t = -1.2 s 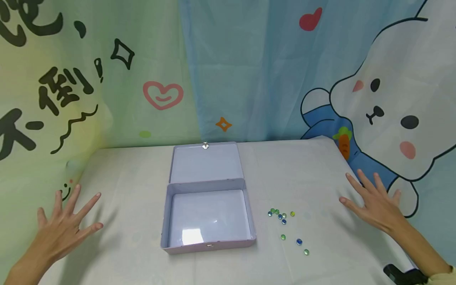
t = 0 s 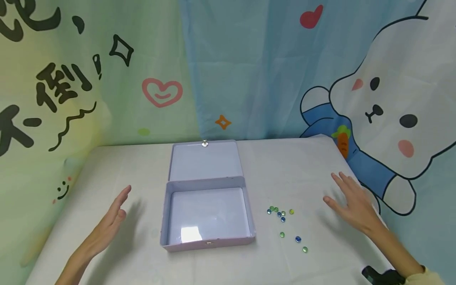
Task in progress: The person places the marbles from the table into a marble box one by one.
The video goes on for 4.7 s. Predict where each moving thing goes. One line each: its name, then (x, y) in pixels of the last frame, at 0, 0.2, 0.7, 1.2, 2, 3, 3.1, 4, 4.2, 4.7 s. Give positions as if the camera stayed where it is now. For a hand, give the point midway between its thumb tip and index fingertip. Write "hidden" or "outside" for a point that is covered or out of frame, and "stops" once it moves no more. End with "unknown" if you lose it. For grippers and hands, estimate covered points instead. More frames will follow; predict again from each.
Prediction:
yellow-green glass marble: (291, 211) (291, 211) (291, 211) hidden hidden (289, 212) (289, 211) (256, 191) (246, 188) (216, 180)
left hand: (136, 195) (137, 195) (151, 196) (166, 197) (173, 201) stops
right hand: (330, 184) (326, 184) (307, 183) (277, 190) (280, 196) (293, 210) (293, 210) (260, 192) (250, 190) (221, 181)

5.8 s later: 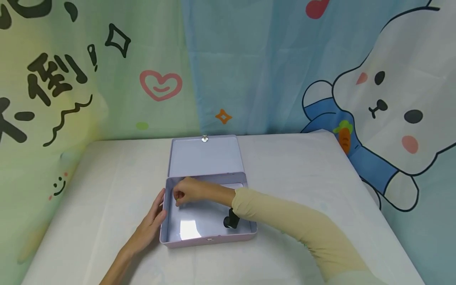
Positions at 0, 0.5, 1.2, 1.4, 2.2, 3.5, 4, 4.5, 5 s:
teal-green glass marble: hidden hidden hidden hidden hidden (308, 247) (308, 246) (307, 240) (297, 228)
right hand: (185, 201) (187, 207) (187, 203) (187, 199) (236, 189) (307, 243) (307, 243) (307, 237) (297, 225)

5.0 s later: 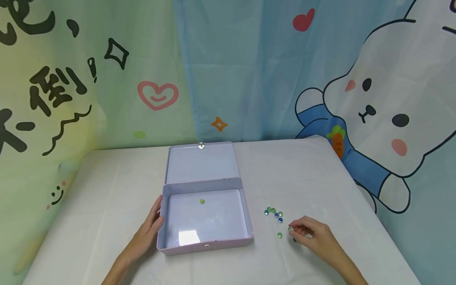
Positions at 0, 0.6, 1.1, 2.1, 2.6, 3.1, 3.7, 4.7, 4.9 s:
teal-green glass marble: (291, 230) (247, 203) (207, 189) hidden hidden (215, 225) stops
right hand: (293, 228) (253, 205) (216, 194) (186, 211) (183, 213) (184, 204) (229, 186) (296, 236) (296, 238)

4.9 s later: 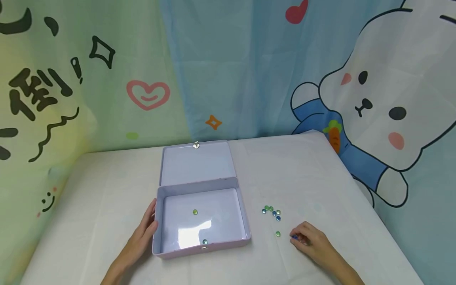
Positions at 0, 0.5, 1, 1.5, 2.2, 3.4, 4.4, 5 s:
blue glass marble: (295, 237) (295, 238) (291, 232) (270, 207) (208, 182) (172, 207) (174, 208) (200, 232)
right hand: (294, 236) (294, 237) (292, 231) (272, 208) (216, 184) (182, 208) (182, 210) (189, 201)

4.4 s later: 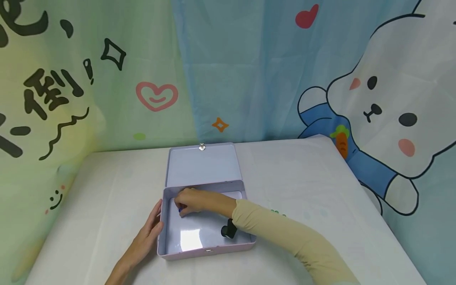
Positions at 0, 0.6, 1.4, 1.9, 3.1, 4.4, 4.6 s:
blue glass marble: (181, 210) (198, 221) stops
green glass marble: (283, 239) (283, 239) (283, 239) (283, 239) (282, 238) (235, 182) (217, 179)
right hand: (187, 211) (195, 203) (280, 214) (288, 235) (284, 237) (241, 184) (224, 181)

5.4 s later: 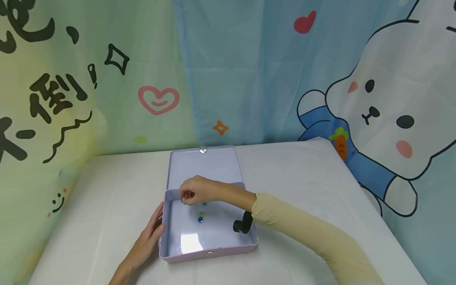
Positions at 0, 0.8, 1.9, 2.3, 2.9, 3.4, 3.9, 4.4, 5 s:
green glass marble: (184, 200) hidden (210, 228) stops
green glass marble: (285, 218) (285, 218) (285, 218) (285, 218) (285, 218) (285, 217) (288, 211) (287, 204) (253, 189)
right hand: (191, 200) (190, 215) (217, 196) (273, 197) (290, 216) (289, 217) (291, 211) (290, 203) (258, 189)

